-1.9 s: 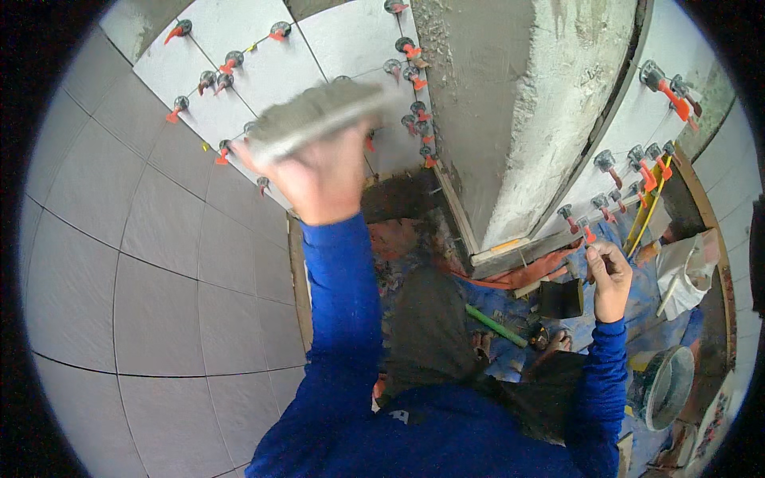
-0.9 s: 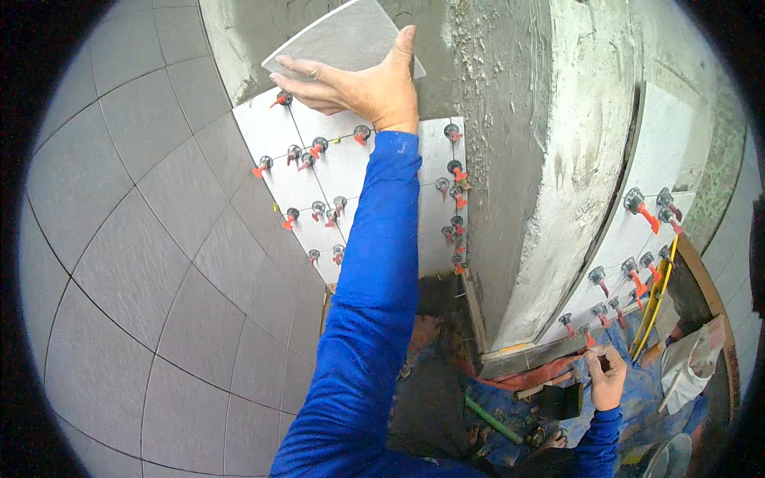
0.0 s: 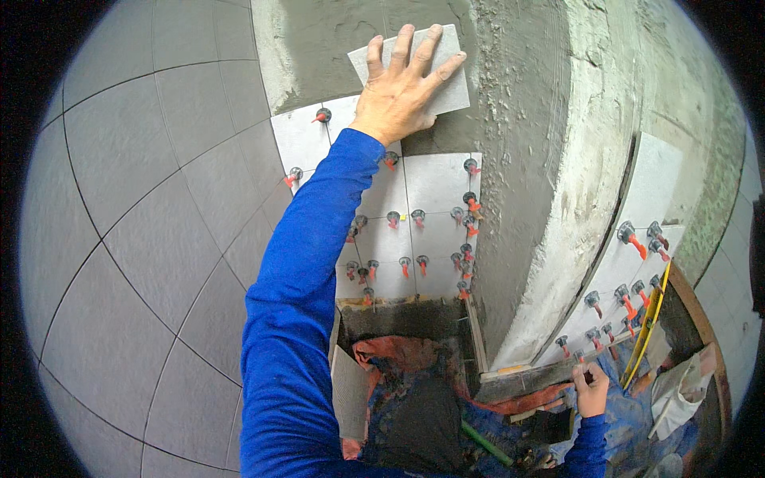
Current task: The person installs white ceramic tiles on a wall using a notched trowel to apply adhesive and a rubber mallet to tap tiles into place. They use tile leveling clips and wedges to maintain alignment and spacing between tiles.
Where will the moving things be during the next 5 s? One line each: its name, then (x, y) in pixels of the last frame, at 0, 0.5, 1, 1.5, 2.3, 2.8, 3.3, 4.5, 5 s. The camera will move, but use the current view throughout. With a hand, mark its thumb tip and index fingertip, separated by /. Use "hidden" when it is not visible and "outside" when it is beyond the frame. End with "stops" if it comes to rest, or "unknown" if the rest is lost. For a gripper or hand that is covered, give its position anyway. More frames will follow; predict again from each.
white ceramic tile with mortar on its back: (410, 72) (386, 48) (401, 49) (428, 87) (433, 116) (432, 116) stops
left hand: (424, 113)/(465, 62) (414, 25)/(329, 29) (421, 21)/(322, 50) (472, 92)/(379, 63) (472, 119)/(415, 89) (469, 119)/(419, 91) (470, 120)/(419, 92) (468, 119)/(419, 90) (415, 115)/(420, 78)
right hand: (577, 372)/(579, 377) (577, 375)/(578, 377) (575, 377)/(578, 379) (578, 378)/(581, 379) (586, 386)/(589, 387) (584, 387)/(589, 389) (581, 389)/(586, 389) (581, 384)/(586, 384) (574, 386)/(580, 385)

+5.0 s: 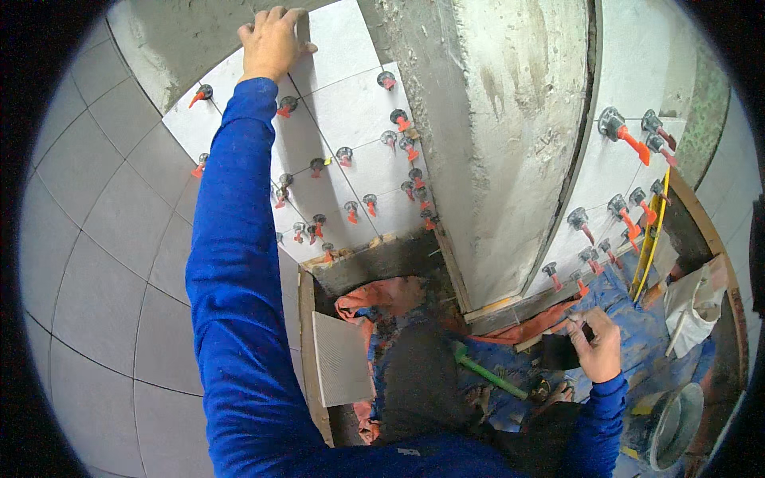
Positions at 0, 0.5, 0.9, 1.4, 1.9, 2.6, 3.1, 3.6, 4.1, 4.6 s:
white ceramic tile with mortar on its back: (325, 48) (326, 47) (327, 47) (327, 47) (330, 47) (328, 43) (331, 44) (329, 43) (299, 5) (304, 218)
left hand: (309, 47)/(301, 8) (292, 28)/(290, 13) (290, 26)/(292, 12) (300, 35)/(292, 10) (310, 57)/(315, 8) (352, 57)/(332, 5) (327, 41)/(324, 1) (319, 32)/(317, 12) (270, 19)/(255, 14) (246, 240)/(234, 254)
right hand: (573, 325)/(579, 323) (570, 319)/(572, 313) (570, 319)/(573, 313) (571, 319)/(574, 314) (563, 316)/(569, 310) (562, 312)/(567, 307) (564, 315)/(569, 308) (570, 317)/(575, 310) (561, 322)/(564, 314) (482, 255)/(400, 228)

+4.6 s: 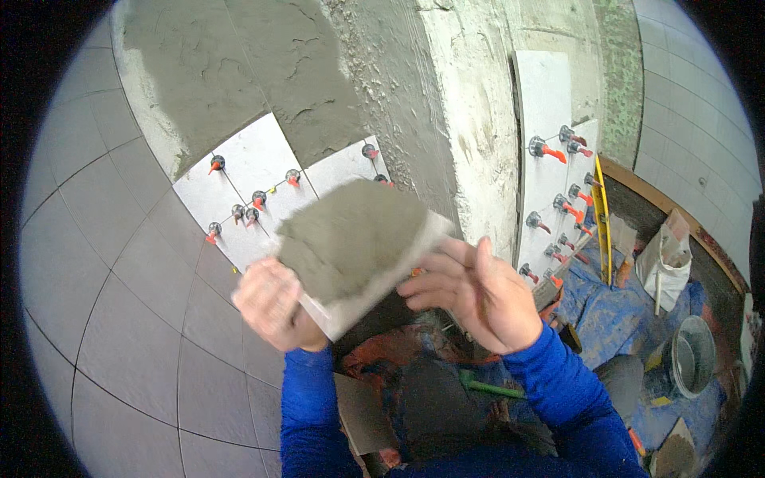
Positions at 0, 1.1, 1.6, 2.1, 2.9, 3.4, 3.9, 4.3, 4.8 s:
white ceramic tile with mortar on its back: (356, 247) (566, 323) (557, 327) (577, 312) (594, 319) (584, 344) (597, 343) (601, 343) (616, 360)
blue-handled trowel: hidden hidden outside (683, 439) (654, 391) hidden outside outside hidden
left hand: (305, 273)/(301, 281) (570, 342)/(575, 329) (553, 314)/(559, 309) (558, 295)/(581, 288) (570, 298)/(595, 289) (593, 336)/(601, 341) (608, 346)/(611, 353) (610, 345)/(614, 352) (611, 336)/(629, 340)
right hand: (483, 238)/(424, 243) (623, 421)/(617, 418) outside (648, 456)/(652, 457) (610, 451)/(614, 427) unknown

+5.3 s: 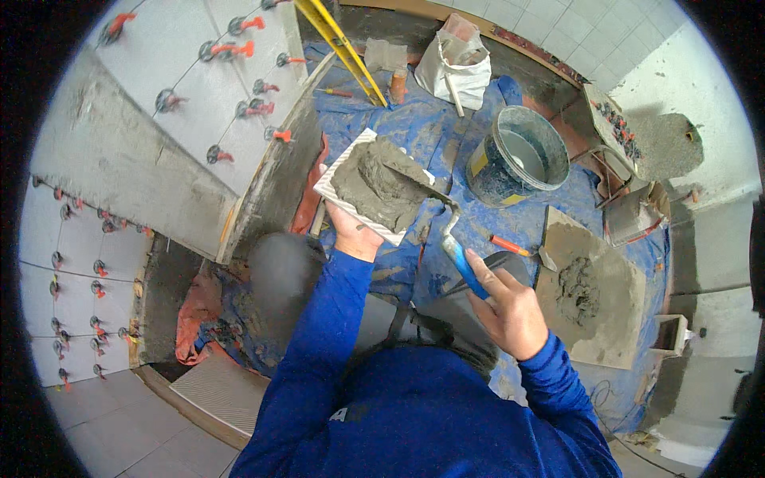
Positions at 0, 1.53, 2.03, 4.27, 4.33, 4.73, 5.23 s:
white ceramic tile with mortar on its back: (375, 186) (368, 216) (364, 210) (338, 214) (337, 213) (350, 213) (368, 214)
blue-handled trowel: (449, 217) (464, 226) (462, 221) (438, 244) (439, 238) (478, 202) (469, 227)
left hand: (323, 167)/(365, 142) (319, 194)/(367, 171) (316, 195)/(357, 169) (298, 200)/(333, 171) (296, 200)/(332, 171) (298, 197)/(337, 174) (318, 192)/(357, 174)
right hand: (475, 305)/(472, 251) (498, 265)/(467, 226) (493, 263)/(462, 223) (464, 296)/(451, 251) (467, 296)/(453, 249) (501, 257)/(490, 217) (499, 262)/(482, 228)

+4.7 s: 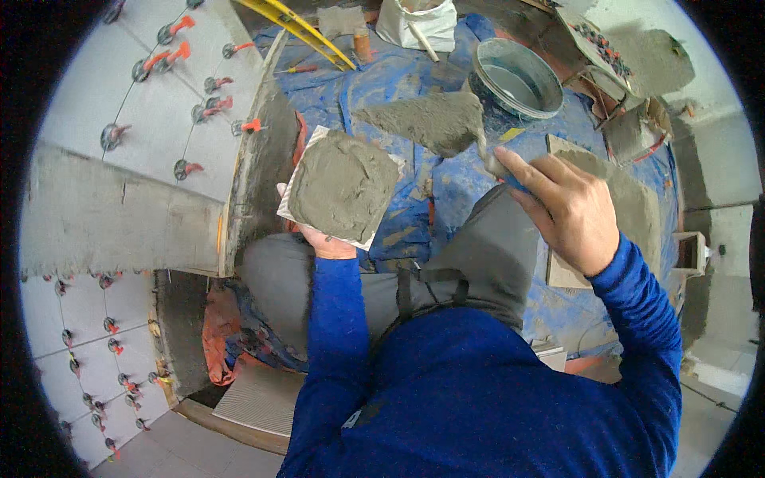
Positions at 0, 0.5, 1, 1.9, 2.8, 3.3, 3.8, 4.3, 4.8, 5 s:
white ceramic tile with mortar on its back: (342, 188) (362, 184) (350, 179) (386, 186) (390, 193) (377, 227) (298, 329) (166, 391) (129, 426) (122, 454)
blue-handled trowel: (480, 143) (476, 173) (442, 227) (491, 158) (544, 176) (583, 249) (588, 228) (536, 454) (536, 454) hidden
left hand: (281, 187)/(318, 150) (301, 175)/(338, 144) (296, 188)/(329, 145) (324, 170)/(362, 141) (341, 179)/(367, 151) (323, 207)/(378, 182) (240, 338)/(264, 274) (167, 340)/(135, 340) (151, 445)/(120, 400) outside/(117, 442)
right hand: (521, 201)/(499, 159) (518, 206)/(491, 172) (480, 249)/(468, 220) (538, 193)/(512, 163) (570, 221)/(561, 188) (574, 261)/(573, 264) (553, 202)/(558, 195) (293, 347)/(269, 340) (163, 417)/(139, 434) (144, 447)/(113, 455)

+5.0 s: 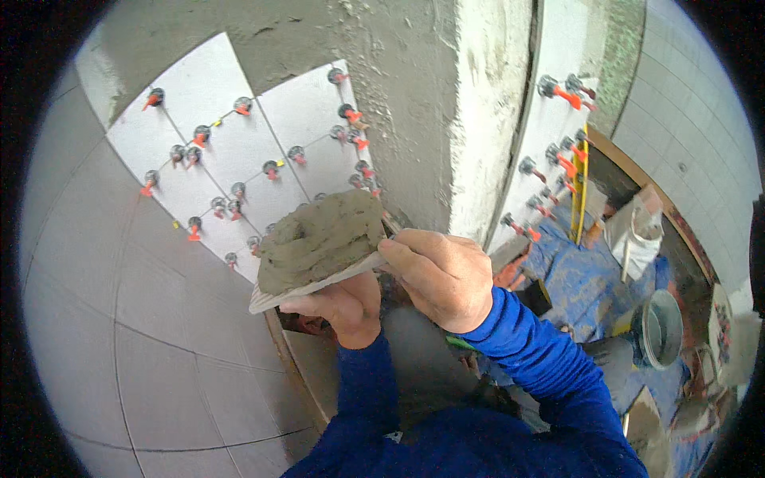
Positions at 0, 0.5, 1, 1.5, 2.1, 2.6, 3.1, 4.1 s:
white ceramic tile with mortar on its back: (320, 247) (256, 67) (256, 58) (271, 52) (268, 53) stops
left hand: (280, 302)/(286, 233) (307, 33)/(201, 92) (327, 25)/(219, 66) (322, 22)/(234, 41) (316, 26)/(227, 47) (326, 33)/(247, 49) (325, 39)/(253, 40) (294, 58)/(269, 9)
right hand: (400, 280)/(384, 246) (529, 252)/(528, 235) (547, 261)/(546, 250) (560, 260)/(559, 254) (562, 259)/(561, 253) (557, 259)/(557, 255) (549, 260)/(547, 252) (546, 262)/(545, 254)

